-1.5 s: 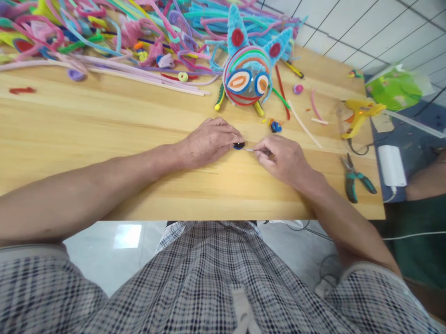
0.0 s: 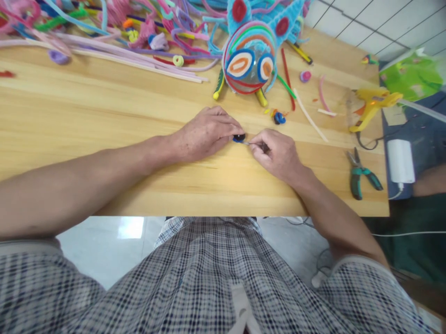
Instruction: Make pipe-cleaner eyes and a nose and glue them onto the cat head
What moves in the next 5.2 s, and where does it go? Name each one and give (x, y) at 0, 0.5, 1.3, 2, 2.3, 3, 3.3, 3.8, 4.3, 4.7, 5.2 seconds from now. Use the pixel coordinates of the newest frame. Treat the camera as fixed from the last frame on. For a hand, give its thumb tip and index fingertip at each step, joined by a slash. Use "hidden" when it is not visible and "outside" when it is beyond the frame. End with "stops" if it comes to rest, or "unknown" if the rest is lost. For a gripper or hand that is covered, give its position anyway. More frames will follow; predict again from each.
black and blue pipe-cleaner eye: (239, 137) (239, 138) (239, 137) (239, 137) (239, 137) (237, 136) (243, 128) (245, 130) stops
small metal scissors: (259, 145) (259, 145) (259, 144) (279, 132) (323, 106) (323, 118) stops
left hand: (239, 139)/(245, 141) (239, 138)/(245, 140) (240, 139)/(246, 141) (235, 138)/(244, 139) (236, 139)/(244, 139) (233, 133)/(242, 136) (231, 122)/(239, 124) (250, 127)/(234, 138) (253, 130)/(235, 140) (251, 131)/(235, 140) (255, 134)/(236, 140)
right hand: (254, 145)/(250, 149) (253, 145)/(249, 148) (253, 145)/(251, 149) (271, 134)/(271, 134) (319, 107)/(316, 109) (245, 141)/(237, 138) (246, 135)/(244, 135) (249, 139)/(246, 139) (247, 140)/(245, 140) (247, 141)/(248, 131) (246, 139)/(246, 128)

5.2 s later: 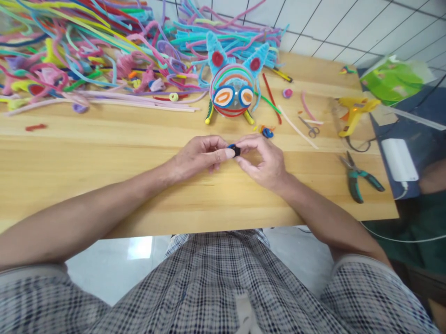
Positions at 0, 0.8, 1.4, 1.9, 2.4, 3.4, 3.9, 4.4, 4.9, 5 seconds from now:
left hand: (240, 154)/(227, 158) (230, 151)/(225, 149) (217, 126)/(210, 130) (235, 150)/(228, 154) (235, 151)/(226, 151) (234, 151)/(226, 152) (233, 152)/(227, 154) (235, 154)/(229, 158) (232, 156)/(229, 156) (230, 157)/(229, 158)
right hand: (236, 157)/(234, 148) (235, 159)/(234, 150) (236, 157)/(238, 148) (239, 147)/(236, 150) (232, 153)/(234, 153) (230, 153)/(240, 149) (229, 157)/(234, 153) (230, 158)/(237, 159) (234, 158)/(237, 158) (236, 159)/(236, 160)

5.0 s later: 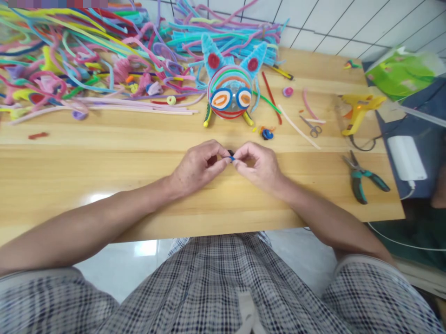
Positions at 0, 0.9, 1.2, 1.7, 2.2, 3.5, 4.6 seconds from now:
black and blue pipe-cleaner eye: (231, 156) (230, 158) (228, 154) (216, 162) (213, 159) hidden (213, 147)
black and blue pipe-cleaner eye: (267, 134) (267, 134) (267, 134) (268, 134) (268, 134) (233, 159) (239, 147)
left hand: (229, 160)/(229, 161) (223, 159)/(225, 162) (222, 157)/(225, 161) (223, 165)/(216, 158) (218, 161)/(216, 156) (231, 165)/(225, 167) (213, 158)/(212, 144)
right hand: (235, 162)/(236, 163) (235, 160)/(231, 156) (237, 156)/(227, 156) (258, 143)/(252, 142) (275, 126)/(272, 124) (230, 159)/(235, 151) (237, 152)/(233, 142)

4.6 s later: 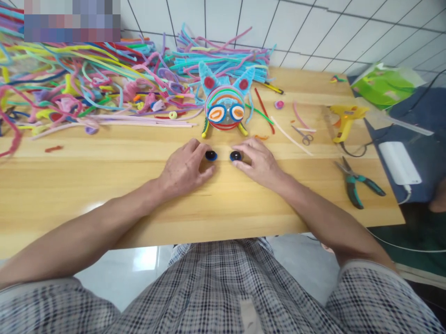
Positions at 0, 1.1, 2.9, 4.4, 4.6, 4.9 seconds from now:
yellow hot glue gun: (346, 118) (346, 118) (326, 103) hidden (345, 114) (345, 114)
left hand: (211, 166)/(210, 153) (215, 161)/(213, 151) (204, 129)/(199, 118) (206, 129)/(203, 122) (206, 128)/(203, 123) (206, 127)/(205, 128)
right hand: (234, 160)/(229, 151) (232, 158)/(230, 151) (298, 121)/(299, 116) unknown

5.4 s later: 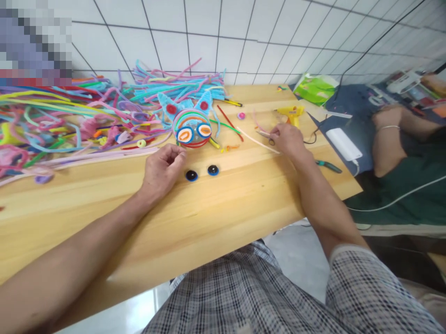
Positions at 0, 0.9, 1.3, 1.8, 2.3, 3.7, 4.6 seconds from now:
short cream pipe-cleaner piece: (266, 134) (265, 132) (246, 145) (218, 188) (218, 185) (222, 179) (217, 172)
left hand: (185, 155)/(185, 158) (185, 156)/(186, 158) (204, 170)/(203, 167) (219, 188)/(215, 198) (219, 188)/(218, 188) (212, 185)/(214, 193) (212, 183)/(210, 185)
right hand: (267, 132)/(270, 137) (268, 133)/(266, 135) (248, 145)/(243, 147) (224, 183)/(224, 188) (228, 182)/(229, 185) (266, 171)/(265, 169) (323, 165)/(310, 165)

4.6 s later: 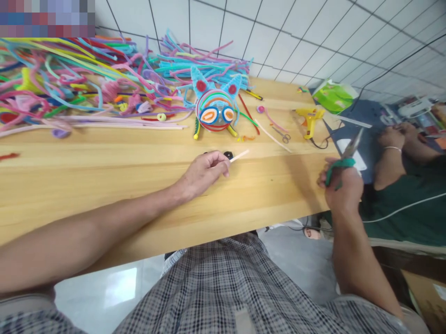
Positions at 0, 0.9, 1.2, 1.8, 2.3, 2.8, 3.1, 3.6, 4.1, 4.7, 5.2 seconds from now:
short cream pipe-cleaner piece: (238, 156) (244, 128) (261, 134) (258, 137) (256, 140) (252, 142) stops
green-handled pliers: (344, 162) (258, 151) (262, 149) (259, 151) (255, 155) stops
left hand: (229, 167)/(226, 170) (237, 139)/(230, 144) (252, 144)/(245, 148) (250, 140)/(244, 151) (255, 147)/(245, 156) (249, 150)/(242, 159) (245, 152)/(239, 161) (248, 146)/(240, 160) (241, 154)/(238, 161) stops
right hand: (335, 168)/(321, 167) (255, 171)/(249, 163) (258, 166)/(256, 162) (256, 163)/(254, 160) (254, 167)/(254, 164) (252, 168)/(253, 165) stops

